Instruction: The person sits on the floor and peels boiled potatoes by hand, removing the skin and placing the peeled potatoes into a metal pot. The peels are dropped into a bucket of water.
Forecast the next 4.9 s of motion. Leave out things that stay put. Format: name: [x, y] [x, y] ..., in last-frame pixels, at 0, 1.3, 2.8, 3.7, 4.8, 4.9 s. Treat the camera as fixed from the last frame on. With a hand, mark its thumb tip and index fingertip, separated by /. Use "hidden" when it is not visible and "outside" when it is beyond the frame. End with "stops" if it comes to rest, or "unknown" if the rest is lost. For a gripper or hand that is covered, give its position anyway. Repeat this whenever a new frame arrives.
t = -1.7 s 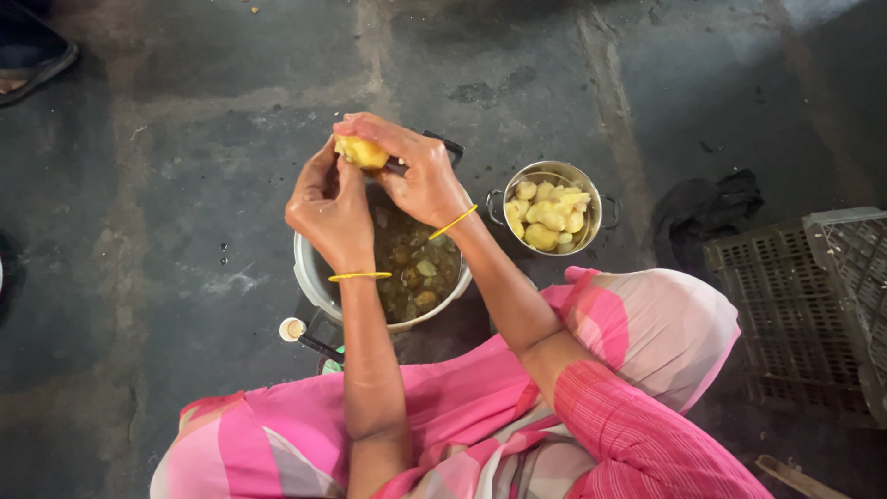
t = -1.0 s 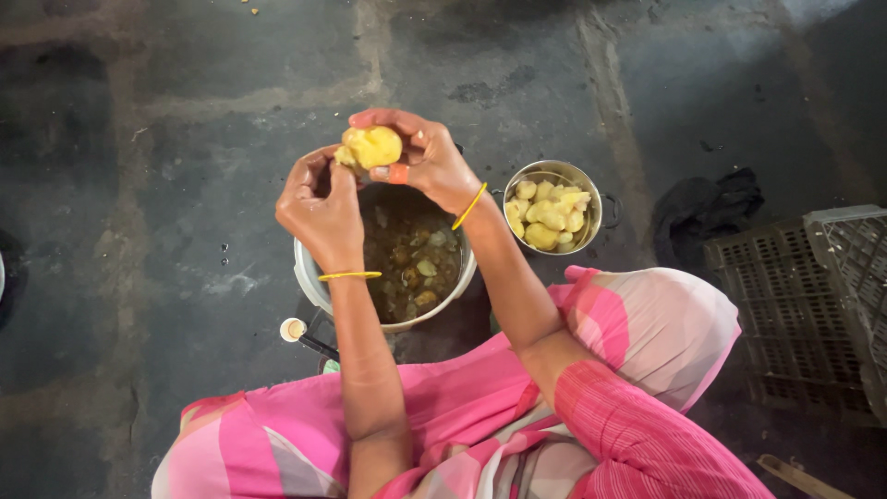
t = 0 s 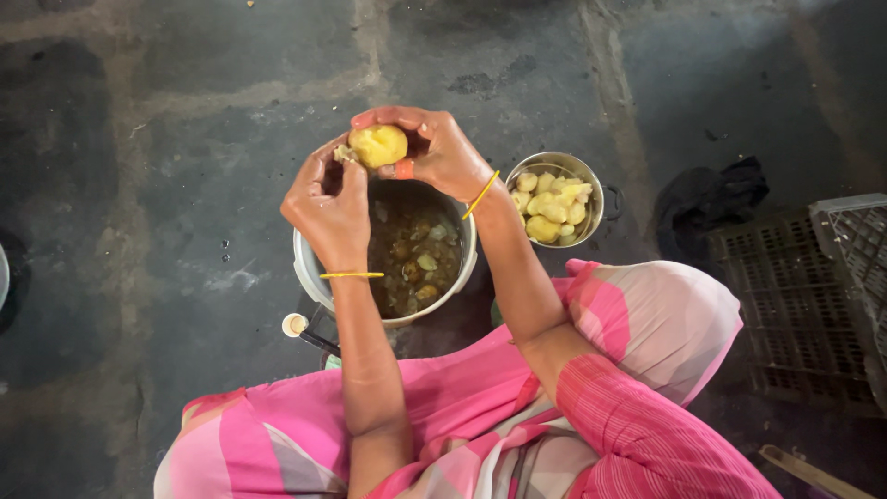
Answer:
yellow boiled potato: [377, 146] [376, 145] [386, 143] [398, 130] [400, 158] [401, 158]
left hand: [348, 160]/[341, 138] [356, 157]/[345, 133] [366, 163]/[357, 139] [353, 166]/[357, 156] [385, 176]/[379, 169] [384, 176]/[379, 169]
right hand: [382, 175]/[361, 124] [375, 168]/[357, 121] [403, 152]/[366, 118] [421, 118]/[375, 106] [398, 142]/[372, 148] [402, 140]/[373, 144]

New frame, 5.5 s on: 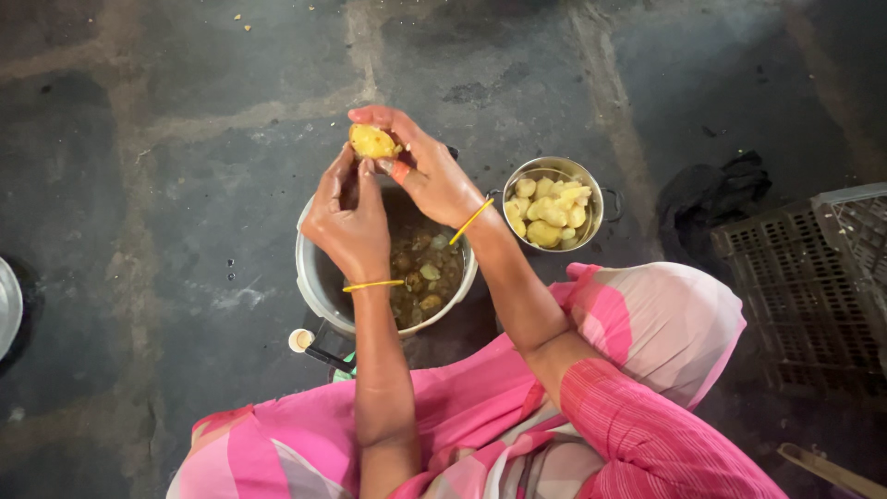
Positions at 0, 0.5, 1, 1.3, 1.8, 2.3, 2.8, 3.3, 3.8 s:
yellow boiled potato: [373, 141] [365, 157] [388, 147] [383, 149] [372, 153] [370, 158] [374, 160] [379, 155] [358, 166]
left hand: [364, 164]/[347, 145] [351, 172]/[344, 158] [345, 169]/[352, 159] [356, 162]/[355, 161] [360, 163]/[342, 148] [350, 166]/[343, 156] [335, 169]/[340, 162] [355, 168]/[344, 157] [325, 173]/[327, 170]
right hand: [390, 168]/[359, 115] [393, 180]/[350, 130] [411, 157]/[371, 114] [407, 156]/[369, 117] [395, 173]/[355, 131] [390, 178]/[350, 139] [405, 155]/[356, 136] [381, 175]/[350, 143] [371, 185]/[329, 152]

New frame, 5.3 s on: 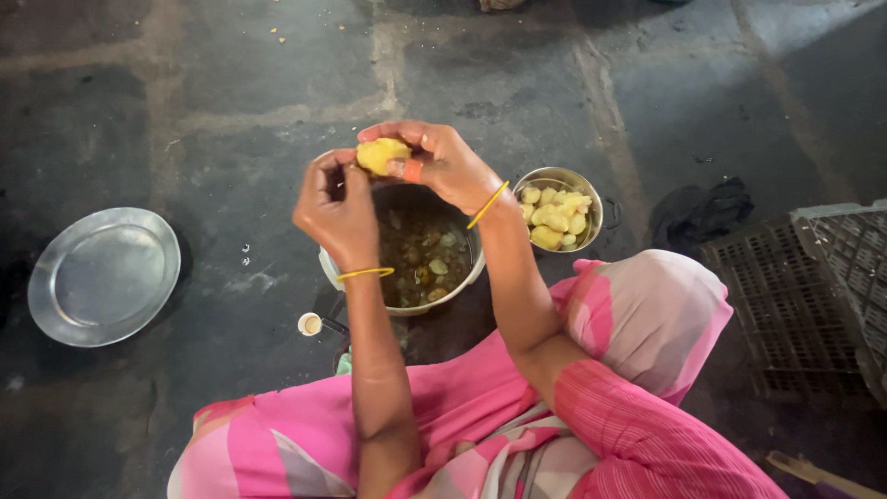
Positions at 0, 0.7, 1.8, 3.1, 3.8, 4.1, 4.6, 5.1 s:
yellow boiled potato: [383, 155] [407, 116] [395, 131] [398, 145] [404, 178] [409, 179] [390, 163] [386, 173]
left hand: [352, 159]/[346, 156] [374, 173]/[374, 160] [383, 166]/[365, 136] [375, 161]/[367, 148] [358, 179]/[369, 177] [341, 181]/[353, 165] [376, 174]/[362, 155] [366, 180]/[357, 163]
right hand: [387, 169]/[366, 137] [438, 119]/[400, 83] [396, 151]/[385, 102] [398, 161]/[381, 122] [429, 184]/[387, 149] [436, 174]/[394, 152] [401, 174]/[372, 144] [395, 181]/[367, 155]

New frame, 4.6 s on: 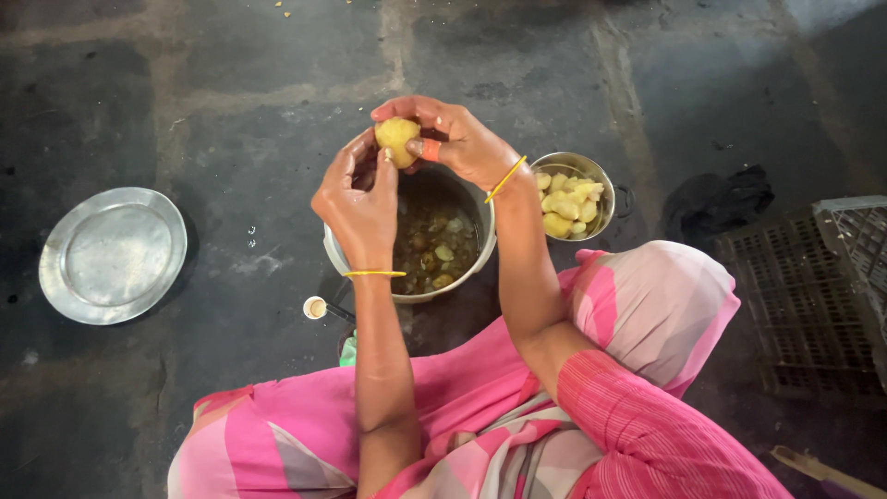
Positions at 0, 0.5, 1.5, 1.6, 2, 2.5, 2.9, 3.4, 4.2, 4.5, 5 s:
yellow boiled potato: [398, 140] [393, 150] [442, 143] [445, 147] [437, 151] [430, 166] [430, 167] [432, 161] [416, 167] stops
left hand: [383, 151]/[368, 130] [372, 157]/[364, 139] [368, 160]/[370, 139] [364, 163]/[366, 138] [400, 159]/[393, 143] [429, 178]/[410, 164] [432, 183]/[412, 172] [423, 170]/[409, 161] [400, 172]/[395, 151] [410, 166]/[401, 155] [406, 168]/[399, 155]
right hand: [409, 152]/[379, 119] [402, 158]/[374, 130] [461, 100]/[420, 114] [460, 99]/[424, 123] [442, 100]/[420, 137] [428, 117]/[411, 152] [428, 119]/[414, 158] [440, 105]/[417, 138] [415, 124]/[412, 148] [404, 136]/[408, 147] [408, 131]/[412, 140]

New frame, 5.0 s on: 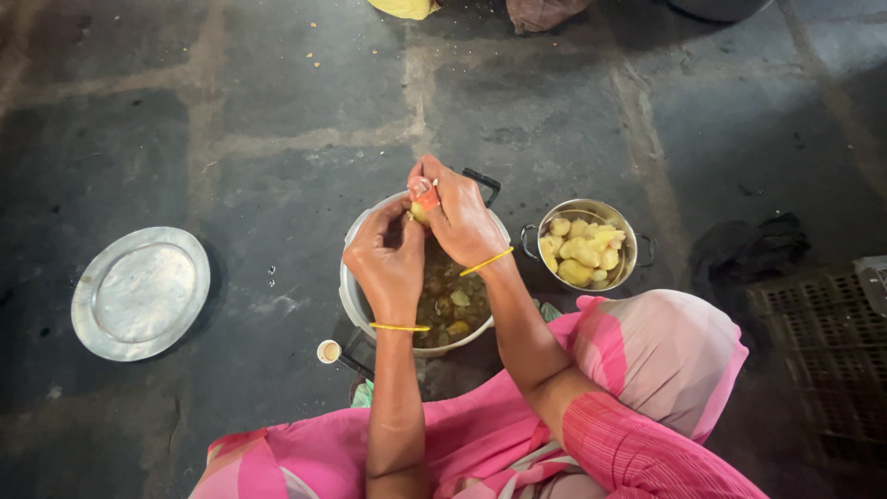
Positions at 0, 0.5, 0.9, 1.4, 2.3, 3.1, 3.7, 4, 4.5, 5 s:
yellow boiled potato: [420, 211] [421, 211] [425, 224] [432, 210] [431, 172] [576, 151] [450, 182] [437, 187] stops
left hand: [413, 211]/[406, 200] [417, 215]/[409, 201] [404, 222]/[406, 213] [398, 229]/[406, 226] [403, 225]/[399, 221] [394, 290]/[384, 286] [411, 201]/[404, 192] [423, 190]/[421, 176] [429, 190]/[422, 194] [407, 188]/[409, 190]
right hand: [414, 178]/[417, 186] [417, 179]/[419, 189] [424, 185]/[413, 202] [451, 147]/[410, 185] [474, 142]/[432, 142] [577, 142]/[577, 129] [444, 202]/[436, 155] [431, 206]/[424, 159] [444, 206]/[428, 164] [429, 212]/[424, 166]

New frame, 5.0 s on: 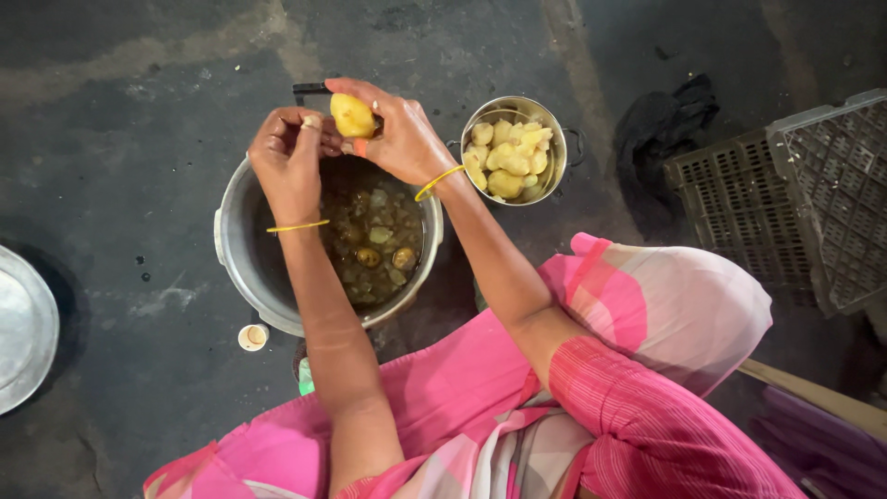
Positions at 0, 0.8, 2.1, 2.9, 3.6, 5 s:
yellow boiled potato: [352, 115] [344, 114] hidden [502, 118] stops
left hand: [315, 115]/[319, 117] [348, 126]/[336, 129] [333, 212]/[321, 213] [348, 237]/[344, 235] [377, 265]/[372, 245] [342, 188]/[336, 183]
right hand: [351, 145]/[332, 82] [356, 140]/[332, 84] [437, 78]/[432, 80] [371, 245]/[373, 241] [380, 194]/[380, 190] [351, 188]/[343, 185]

